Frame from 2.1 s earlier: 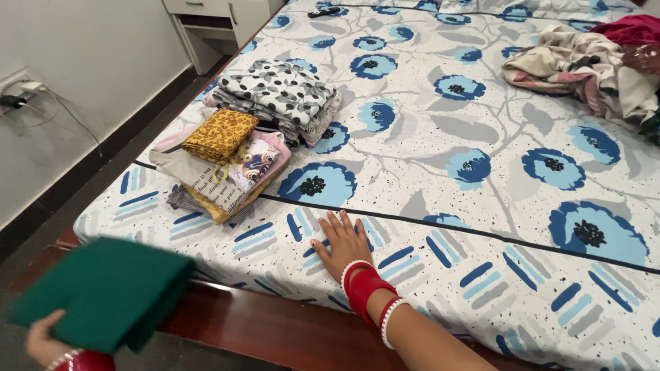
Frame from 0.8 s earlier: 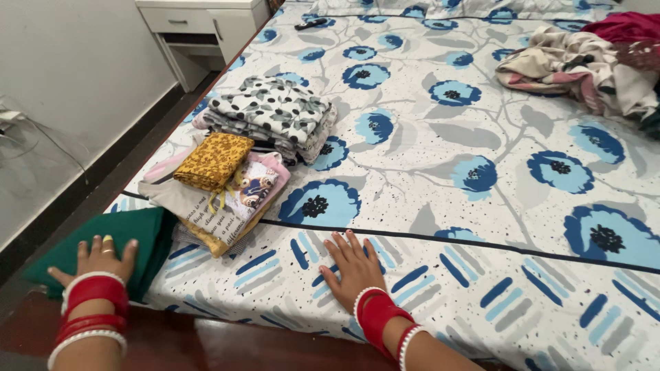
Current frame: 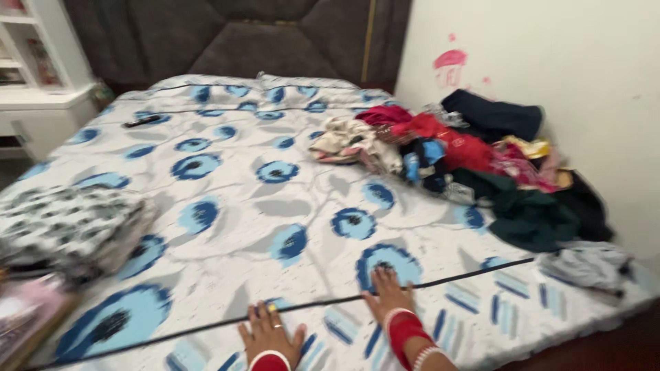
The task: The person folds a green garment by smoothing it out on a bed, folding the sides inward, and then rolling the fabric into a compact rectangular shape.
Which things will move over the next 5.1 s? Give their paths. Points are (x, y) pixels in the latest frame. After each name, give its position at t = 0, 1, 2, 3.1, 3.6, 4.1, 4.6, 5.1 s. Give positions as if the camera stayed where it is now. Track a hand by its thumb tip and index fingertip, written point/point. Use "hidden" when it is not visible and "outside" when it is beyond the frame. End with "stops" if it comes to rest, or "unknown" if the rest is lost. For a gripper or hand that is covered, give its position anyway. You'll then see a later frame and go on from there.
dark green garment with white drawstring: (521, 211) (518, 209) (337, 295) (326, 295) (359, 275) (359, 258) (320, 270) (319, 173)
left hand: (299, 321)/(265, 303) (371, 273)/(351, 253) (262, 301)/(276, 299) (243, 317)/(239, 289) (239, 242)/(232, 233) (143, 244)/(153, 227) (71, 221)/(74, 215) (122, 203)/(132, 182)
right hand: (365, 293)/(374, 270) (487, 243)/(487, 247) (353, 320)/(345, 320) (408, 228)/(418, 221) (467, 235)/(464, 222) (556, 179)/(540, 167) (487, 195)/(476, 175) (492, 169)/(473, 149)

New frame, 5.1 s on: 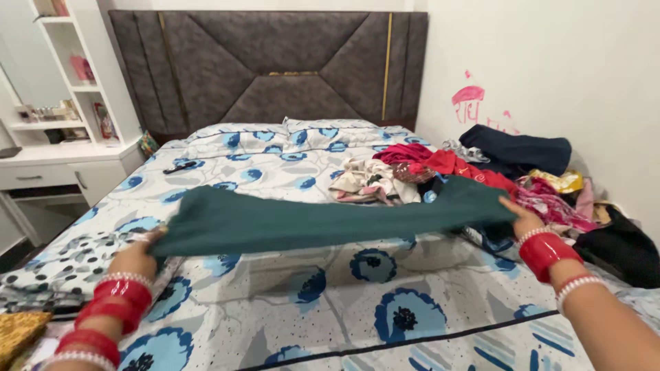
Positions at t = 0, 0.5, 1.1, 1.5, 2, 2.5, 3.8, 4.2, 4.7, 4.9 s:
dark green garment with white drawstring: (330, 222) (353, 318) (343, 339) (343, 339) (343, 339) (343, 339) (343, 339) (343, 339) (349, 333) (344, 324)
left hand: (146, 255)/(157, 234) outside (253, 367)/(250, 345) (267, 367)/(245, 345) (265, 362)/(243, 341) (263, 367)/(243, 341) (189, 337)/(164, 318) (196, 320)/(179, 300) (170, 322)/(162, 323) (162, 300)/(164, 301)
right hand: (511, 212)/(490, 191) (563, 313)/(535, 296) (345, 368)/(347, 326) (402, 356)/(406, 325) (556, 337)/(584, 348) (522, 318)/(547, 313) (259, 355)/(258, 323) stops

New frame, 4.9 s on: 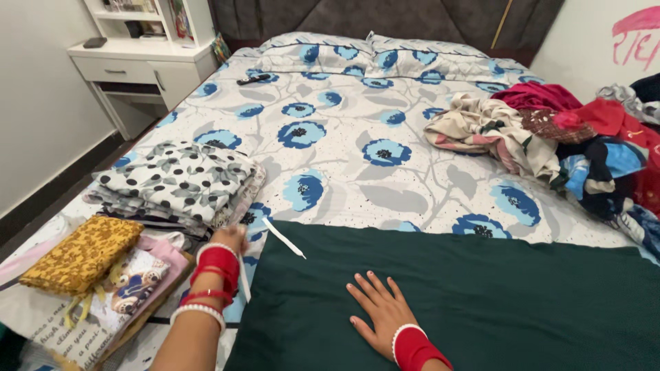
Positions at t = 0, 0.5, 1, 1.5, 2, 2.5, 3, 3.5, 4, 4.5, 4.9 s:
dark green garment with white drawstring: (449, 307) (448, 299) (449, 323) stops
left hand: (247, 228)/(248, 228) (231, 140)/(220, 131) (288, 246)/(275, 220) (329, 243)/(325, 217) (334, 220)/(337, 204) (305, 289)/(288, 262) (291, 295)/(271, 271) (318, 333)/(292, 296) (313, 344)/(282, 308) (327, 366)/(301, 320) outside/(268, 351)
right hand: (354, 319)/(351, 284) (355, 316)/(352, 281) (355, 312)/(351, 277) (352, 313)/(350, 279) (355, 313)/(352, 279) (357, 320)/(353, 286) (345, 340)/(360, 298) (572, 359)/(606, 333) outside/(435, 346) outside outside

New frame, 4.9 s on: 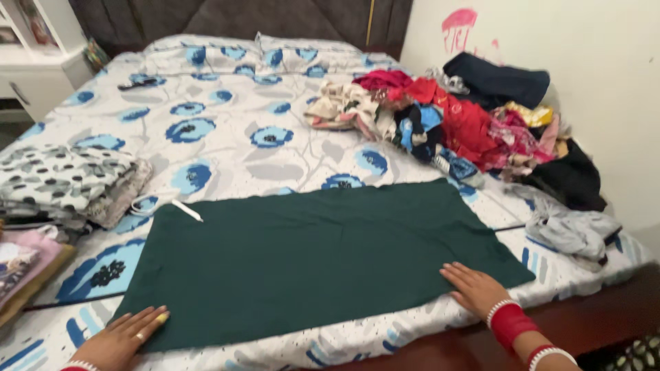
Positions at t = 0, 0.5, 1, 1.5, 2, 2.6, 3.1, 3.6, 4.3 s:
dark green garment with white drawstring: (315, 263) (313, 262) (308, 276) (324, 255) stops
left hand: (149, 351)/(165, 310) (103, 349)/(122, 312) (166, 323)/(190, 297) (321, 247)/(298, 227) (307, 228)/(287, 214) (305, 223)/(283, 207) (303, 223)/(281, 207) (302, 223)/(281, 207) (301, 234)/(281, 214)
right hand: (453, 296)/(442, 268) (536, 273)/(514, 252) (454, 268)/(450, 249) (450, 249)/(457, 231) (440, 201)/(456, 201) (374, 222)/(379, 200) (454, 215)/(474, 202) (410, 213)/(417, 197) (451, 249)/(463, 232)

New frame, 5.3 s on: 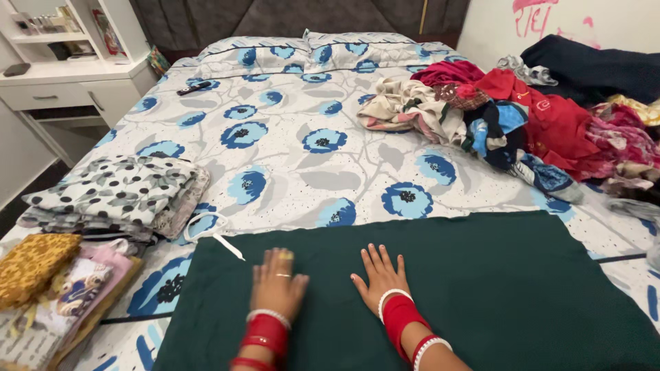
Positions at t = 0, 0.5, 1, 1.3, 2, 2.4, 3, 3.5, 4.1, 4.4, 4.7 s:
left hand: (300, 282)/(283, 258) (250, 246)/(233, 231) (366, 229)/(363, 217) (372, 235)/(359, 211) (369, 235)/(365, 205) (371, 239)/(364, 208) (371, 228)/(367, 203) (361, 243)/(362, 219) (334, 241)/(320, 222) stops
right hand: (355, 277)/(365, 250) (361, 271)/(365, 244) (374, 268)/(373, 247) (372, 268)/(372, 248) (373, 268)/(373, 249) (373, 269)/(373, 249) (373, 266)/(374, 248) (369, 265)/(372, 247) (357, 237)/(373, 215) (383, 277)/(379, 249) (516, 230)/(534, 215)

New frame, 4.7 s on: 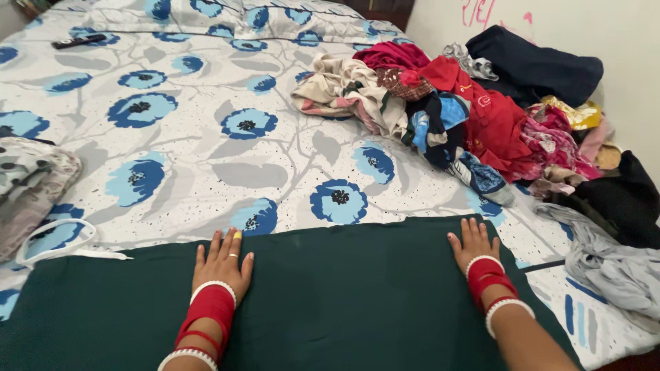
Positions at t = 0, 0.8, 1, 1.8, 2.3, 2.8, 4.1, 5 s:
dark green garment with white drawstring: (299, 307) (299, 307) (299, 307) (299, 307) (300, 318) (296, 282) (300, 277) (322, 290)
left hand: (249, 254)/(237, 230) (202, 321)/(181, 290) (188, 339)/(165, 308) outside outside outside (63, 273)/(23, 273) outside/(67, 341)
right hand: (445, 233)/(462, 216) (395, 306)/(407, 275) (437, 308)/(456, 280) outside outside/(470, 366) (572, 301)/(563, 293) (422, 230)/(444, 205) (551, 285)/(525, 261)

